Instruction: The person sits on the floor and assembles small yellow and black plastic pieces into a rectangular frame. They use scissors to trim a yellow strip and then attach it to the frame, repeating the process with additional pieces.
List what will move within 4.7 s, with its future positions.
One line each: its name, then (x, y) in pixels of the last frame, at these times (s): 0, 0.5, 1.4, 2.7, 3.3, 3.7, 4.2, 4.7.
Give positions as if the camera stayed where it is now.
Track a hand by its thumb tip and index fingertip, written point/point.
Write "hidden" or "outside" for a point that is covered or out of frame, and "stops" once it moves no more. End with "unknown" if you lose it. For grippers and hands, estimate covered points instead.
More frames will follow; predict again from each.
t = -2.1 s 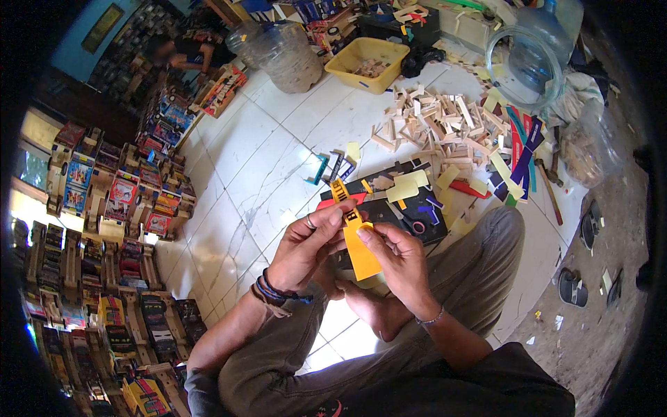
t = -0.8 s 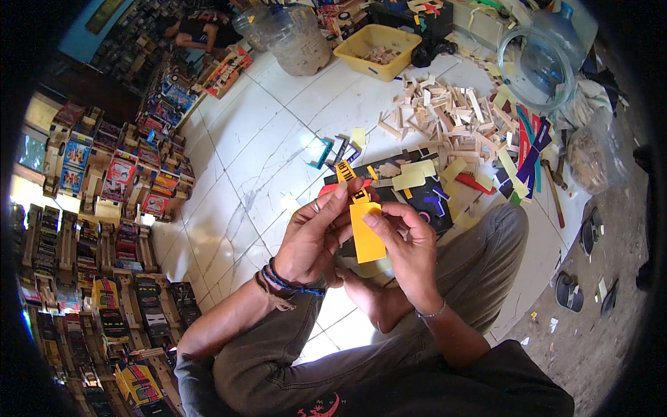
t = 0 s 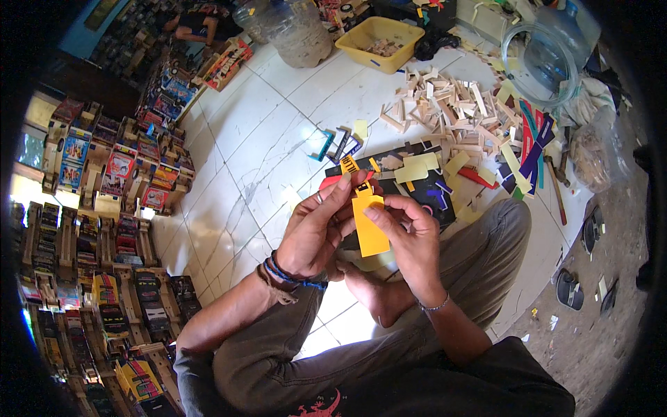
yellow frame piece with black lettering and yellow strip: (365, 202) (365, 203) (358, 194) (362, 209) (382, 201) (401, 191) (401, 191) (384, 199)
left hand: (339, 182)/(365, 178) (341, 182)/(366, 178) (355, 200)/(355, 174) (361, 216)/(358, 189) (362, 235)/(370, 204) (364, 239)/(373, 219) (366, 238)/(376, 224) (366, 221)/(365, 212)
right hand: (370, 214)/(377, 202) (371, 212)/(376, 202) (384, 202)/(386, 198) (377, 211)/(376, 204) (390, 198)/(384, 208) (407, 199)/(393, 195) (408, 198)/(395, 198) (400, 193)/(385, 197)

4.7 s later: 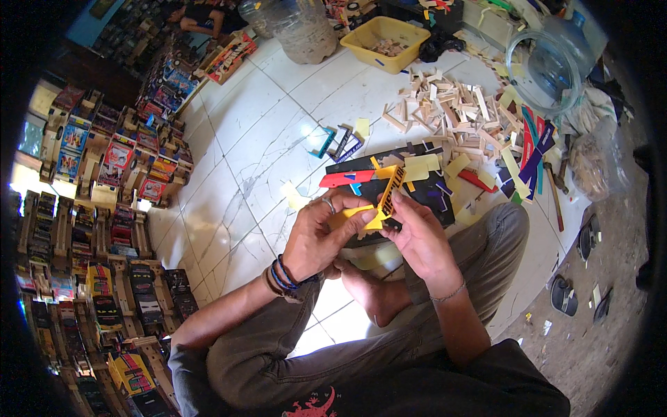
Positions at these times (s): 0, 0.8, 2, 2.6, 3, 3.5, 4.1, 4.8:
yellow frame piece with black lettering and yellow strip: (386, 198) (385, 209) (380, 208) (379, 208) (378, 206) (377, 206) (377, 207) (371, 203)
left hand: (367, 219)/(367, 211) (355, 231)/(368, 220) (359, 221)/(363, 207) (361, 219)/(360, 203) (360, 218)/(359, 202) (359, 218)/(356, 201) (370, 221)/(358, 196) (366, 216)/(368, 206)

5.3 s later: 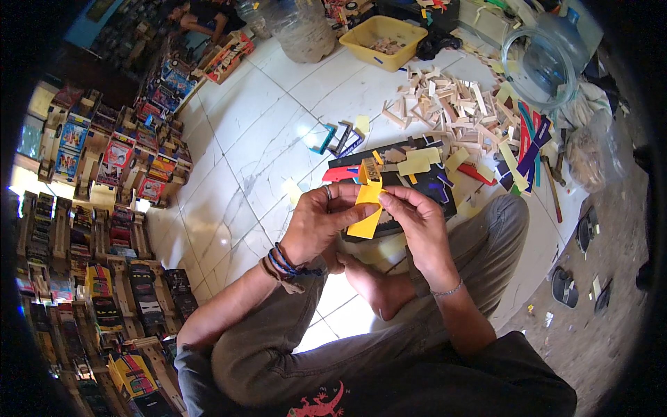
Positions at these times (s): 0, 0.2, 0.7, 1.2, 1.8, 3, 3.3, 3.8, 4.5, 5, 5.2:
yellow frame piece with black lettering and yellow strip: (369, 195) (368, 196) (367, 196) (367, 194) (359, 193) (383, 193) (372, 201) (373, 211) (374, 194) (381, 196) (383, 201)
left hand: (366, 210)/(366, 194) (369, 215)/(367, 192) (367, 215)/(367, 196) (369, 213)/(365, 195) (362, 196)/(365, 194) (371, 235)/(370, 204) (372, 219)/(363, 195) (374, 213)/(369, 200) (376, 200)/(371, 189) stops
right hand: (385, 198)/(381, 192) (384, 198)/(379, 191) (383, 200)/(377, 194) (383, 198)/(379, 190) (372, 207)/(390, 176) (388, 200)/(388, 188) (380, 201)/(372, 187) (373, 204)/(360, 189) (404, 180)/(397, 162) (449, 177)/(451, 173) (424, 174)/(424, 169)

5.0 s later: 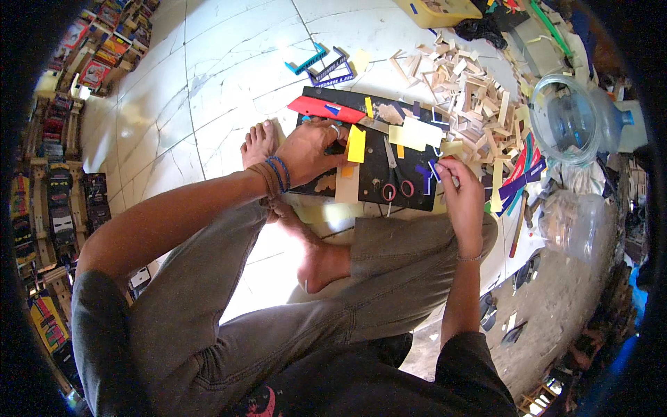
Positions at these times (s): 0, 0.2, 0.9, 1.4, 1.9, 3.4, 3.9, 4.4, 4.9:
red utility knife: (333, 111) (333, 111) (340, 117) (417, 109) (419, 190) (378, 183) stops
left hand: (342, 158)/(341, 143) (342, 158)/(342, 142) (352, 163)/(356, 148) (354, 161)/(358, 146) (348, 167)/(356, 140) (355, 168)/(362, 142) stops
right hand: (440, 167)/(443, 163) (417, 152)/(418, 145) (350, 90)/(362, 110) (425, 86)/(439, 80) (416, 204)/(422, 178) (402, 198)/(383, 178) stops

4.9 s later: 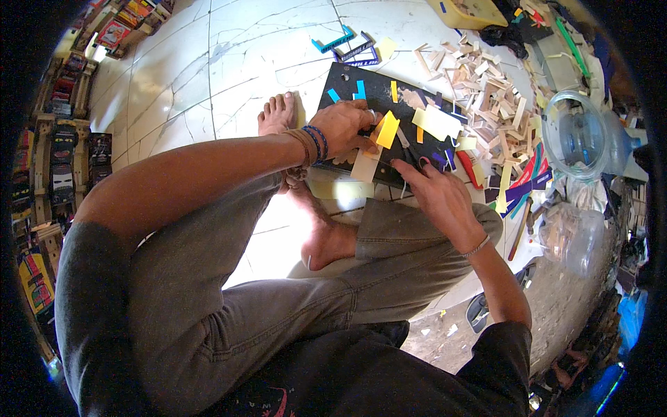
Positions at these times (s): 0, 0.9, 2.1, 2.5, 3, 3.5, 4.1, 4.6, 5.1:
yellow frame piece with black lettering and yellow strip: (380, 138) (371, 105) (366, 139) (369, 138) (371, 136) (372, 134) (377, 126) stops
red utility knife: (394, 164) (405, 174) (387, 159) (387, 158) (388, 155) (403, 162) (399, 167) (388, 159) (385, 160)
left hand: (372, 149)/(380, 127) (368, 117)/(355, 110) (355, 163)/(354, 141) (359, 160)/(360, 143) (357, 159)/(352, 141) (358, 154)/(347, 137) (367, 126)/(360, 117) (370, 138)/(357, 119) (369, 140)/(368, 119)
right hand: (419, 182)/(400, 160) (402, 189)/(419, 157) (390, 196)/(394, 155) (394, 193)/(393, 153) (398, 190)/(393, 151) (407, 195)/(409, 160) (405, 189)/(409, 158) (395, 189)/(393, 157) (390, 193)/(388, 159)

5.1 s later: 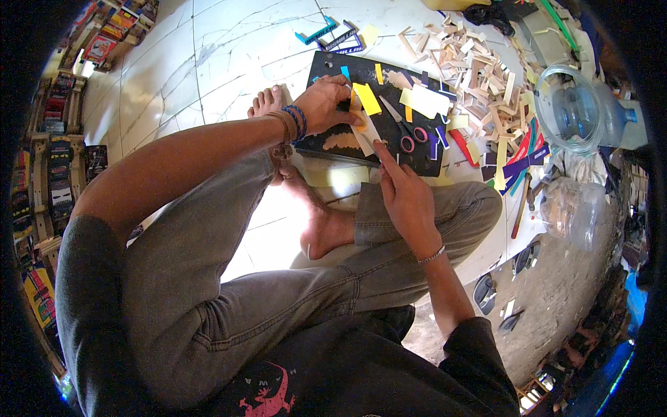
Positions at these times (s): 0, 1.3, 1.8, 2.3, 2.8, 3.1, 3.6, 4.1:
red utility knife: (376, 143) (375, 142) (375, 146) (376, 148) (376, 150) (378, 154) (378, 165) (383, 145)
right hand: (384, 176)/(379, 142) (377, 183)/(380, 141) (378, 184)/(380, 144) (377, 189)/(379, 149) (378, 190)/(380, 152) (380, 194)/(383, 157) (382, 203)/(386, 167) (387, 176)/(389, 143)

